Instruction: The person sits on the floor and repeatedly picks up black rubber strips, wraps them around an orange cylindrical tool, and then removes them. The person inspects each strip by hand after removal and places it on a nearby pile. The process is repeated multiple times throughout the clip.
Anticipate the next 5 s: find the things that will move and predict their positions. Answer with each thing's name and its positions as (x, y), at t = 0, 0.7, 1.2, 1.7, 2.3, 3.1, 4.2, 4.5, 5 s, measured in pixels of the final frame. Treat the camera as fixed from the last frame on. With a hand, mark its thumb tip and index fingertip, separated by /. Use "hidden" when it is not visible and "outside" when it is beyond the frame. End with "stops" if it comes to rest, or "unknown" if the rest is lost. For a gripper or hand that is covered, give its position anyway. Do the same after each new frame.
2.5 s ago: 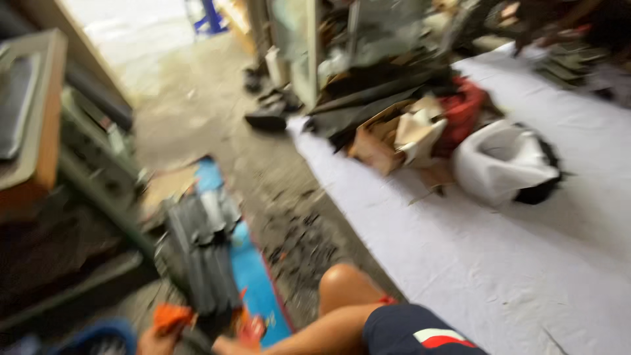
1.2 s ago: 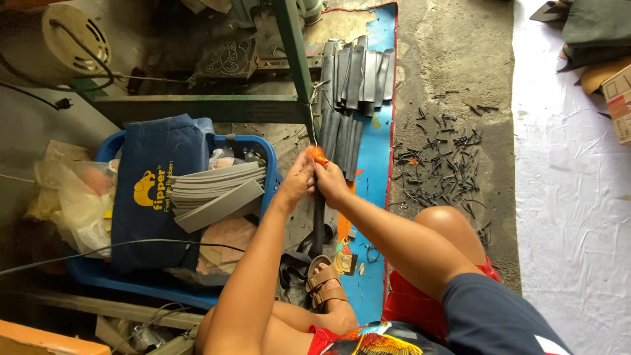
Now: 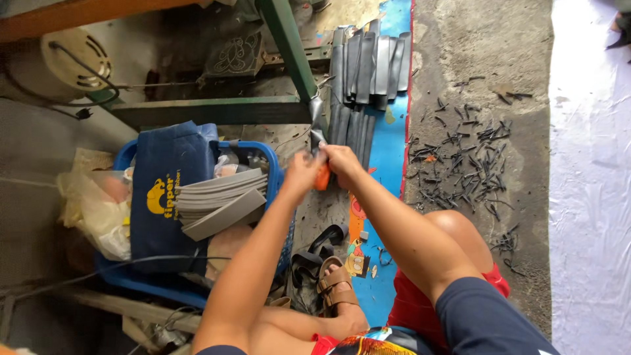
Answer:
black rubber sleeve: (317, 126) (310, 153) (312, 154) (315, 152) (316, 143) (310, 146) (317, 146) stops
orange fabric pulling tool: (321, 177) (328, 207) (324, 225) (324, 238) (327, 231) (323, 213) (318, 217) (320, 209) (322, 216)
grey foam strip: hidden hidden hidden (213, 227) (212, 233) (341, 212) (314, 253) (315, 232) (315, 249)
left hand: (325, 154)/(309, 156) (317, 184)/(320, 197) (327, 199)/(323, 197) (312, 198)/(311, 202) (324, 197)/(327, 209) (323, 200)/(327, 181) (324, 193)/(314, 187) (317, 191)/(310, 180) (320, 183)/(310, 170)
right hand: (315, 145)/(316, 148) (313, 174)/(313, 191) (330, 259)/(338, 258) (252, 225)/(248, 210) (255, 228)/(244, 220) (326, 184)/(333, 202) (317, 206)/(323, 203) (322, 197)/(335, 201) (313, 217)/(323, 216)

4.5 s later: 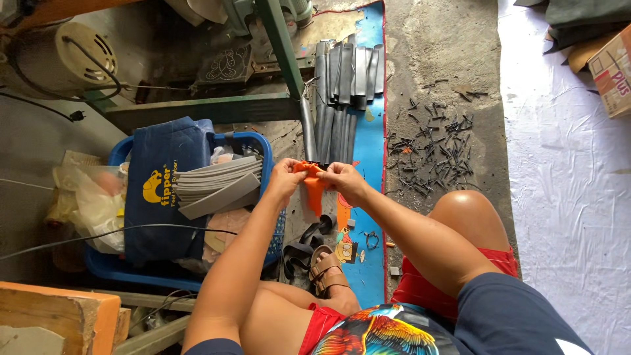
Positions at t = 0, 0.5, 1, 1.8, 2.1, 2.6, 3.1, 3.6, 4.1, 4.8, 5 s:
black rubber sleeve: (308, 130) (310, 131) (309, 129) (310, 126) (309, 124) (313, 118) (313, 122) stops
orange fabric pulling tool: (313, 187) (315, 192) (316, 185) (315, 192) (315, 190) (316, 180) (319, 184) (320, 184) (325, 178) (322, 188) (323, 187)
grey foam strip: (309, 209) (310, 224) (305, 210) hidden hidden hidden hidden hidden hidden hidden hidden
left hand: (309, 173)/(302, 164) (312, 164)/(303, 155) (319, 174)/(313, 169) (318, 163)/(311, 165) (314, 161)/(311, 161) (319, 155)/(320, 153) (316, 156)/(316, 153) (309, 150)/(308, 154) (303, 155)/(299, 157) (310, 158)/(313, 155) (312, 161)/(315, 156)
right hand: (315, 174)/(326, 178) (308, 190)/(317, 189) (318, 195)/(325, 195) (309, 218)/(317, 218) (314, 217)/(320, 217) (322, 209)/(322, 205) (322, 157)/(319, 160) (318, 163)/(319, 160) (322, 157)/(322, 154) (324, 163)/(333, 162) (324, 164)/(327, 169)

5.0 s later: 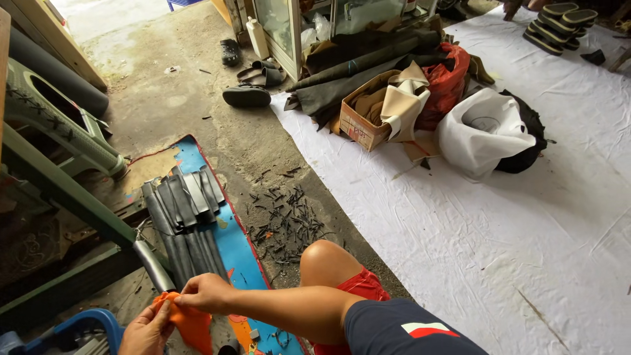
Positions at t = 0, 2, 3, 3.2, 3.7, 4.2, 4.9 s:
black rubber sleeve: (154, 266) (152, 276) (140, 279) (150, 298) (153, 320) (150, 319) outside
orange fabric pulling tool: (190, 321) (169, 311) (161, 338) (166, 351) outside outside hidden
left hand: (168, 302)/(171, 296) (178, 302)/(194, 316) (171, 327)/(177, 337) (181, 342)/(178, 347) outside outside outside

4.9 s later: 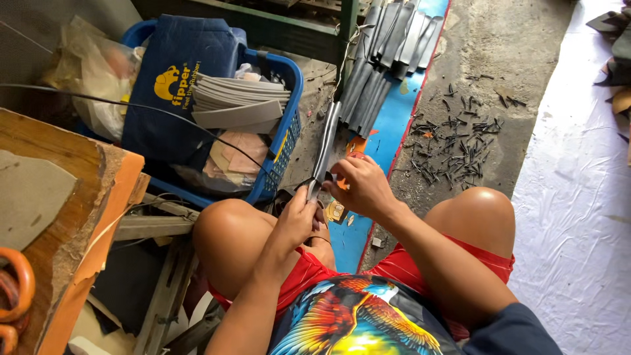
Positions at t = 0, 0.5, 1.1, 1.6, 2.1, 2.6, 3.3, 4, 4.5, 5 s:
black rubber sleeve: (326, 143) (328, 142) (323, 153) (320, 158) (318, 160) (319, 164) (326, 161) (311, 236) (443, 191) (471, 214)
left hand: (313, 201)/(322, 194) (313, 193)/(312, 186) (307, 205)/(307, 200) (305, 208)/(304, 205) (301, 205)/(306, 194) (299, 205)/(302, 192) (315, 183)/(319, 192) (301, 273)/(300, 272) (396, 179)/(381, 163) (423, 183)/(419, 196)
right hand: (326, 181)/(331, 177) (326, 184)/(331, 189) (318, 195)/(323, 204) (313, 202)/(321, 211) (310, 206)/(317, 210) (321, 175)/(320, 177) (323, 173)/(317, 173) (325, 215)/(323, 216) (490, 205)/(510, 185) (512, 228)/(532, 225)

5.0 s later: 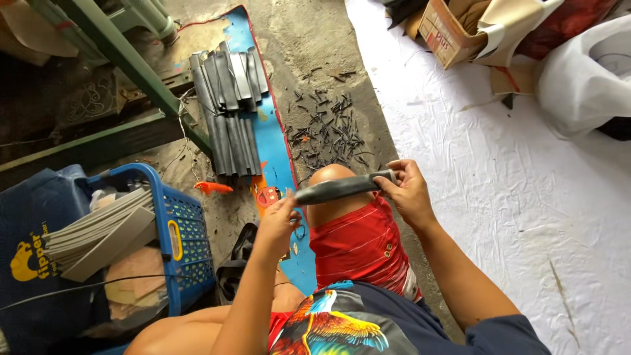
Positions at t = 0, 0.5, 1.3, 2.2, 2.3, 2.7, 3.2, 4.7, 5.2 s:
black rubber sleeve: (345, 187) (346, 189) (330, 200) (336, 203) (334, 204) (329, 198) stops
left hand: (293, 190)/(302, 201) (303, 212)/(309, 207) (299, 220)/(301, 220) (306, 222)/(310, 227) (305, 220)/(308, 226) (283, 221)/(292, 223) (279, 221)/(290, 223) (281, 216)/(284, 227) (284, 222)/(286, 225)
right hand: (377, 177)/(391, 165) (331, 205)/(320, 194) (348, 188)/(350, 172) (360, 184)/(369, 184) (359, 185)/(367, 185) (370, 173)/(377, 172) (371, 170)/(376, 172) (379, 172)/(379, 175) (375, 174)/(376, 179)

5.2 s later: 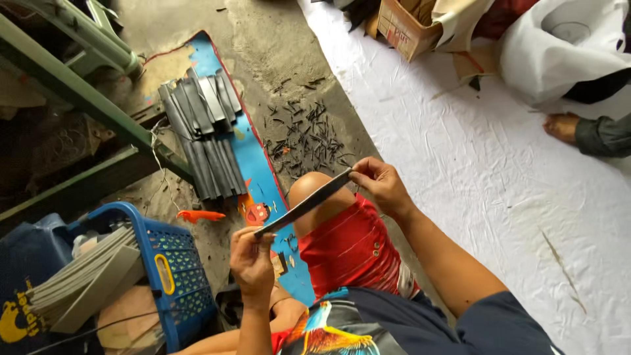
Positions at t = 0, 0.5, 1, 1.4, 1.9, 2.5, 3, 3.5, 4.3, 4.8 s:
black rubber sleeve: (306, 204) (306, 199) (274, 196) (306, 209) (303, 214) (276, 228) (270, 228) (270, 233) (301, 206) (302, 203)
left hand: (265, 232)/(269, 236) (278, 233)/(272, 233) (254, 231)/(253, 235) (275, 229)/(264, 229) (266, 229)/(268, 223) (251, 227)/(255, 206) (237, 233)/(245, 216) (286, 257)/(272, 237) (274, 228)/(275, 237) (276, 223)/(280, 230)
right hand: (351, 170)/(352, 175) (344, 176)/(350, 168) (365, 158)/(366, 160) (337, 205)/(332, 194) (337, 203)/(333, 195) (308, 237)/(300, 222) (304, 217)/(299, 205) (286, 230)/(280, 205) (323, 187)/(327, 182) (323, 190)/(330, 185)

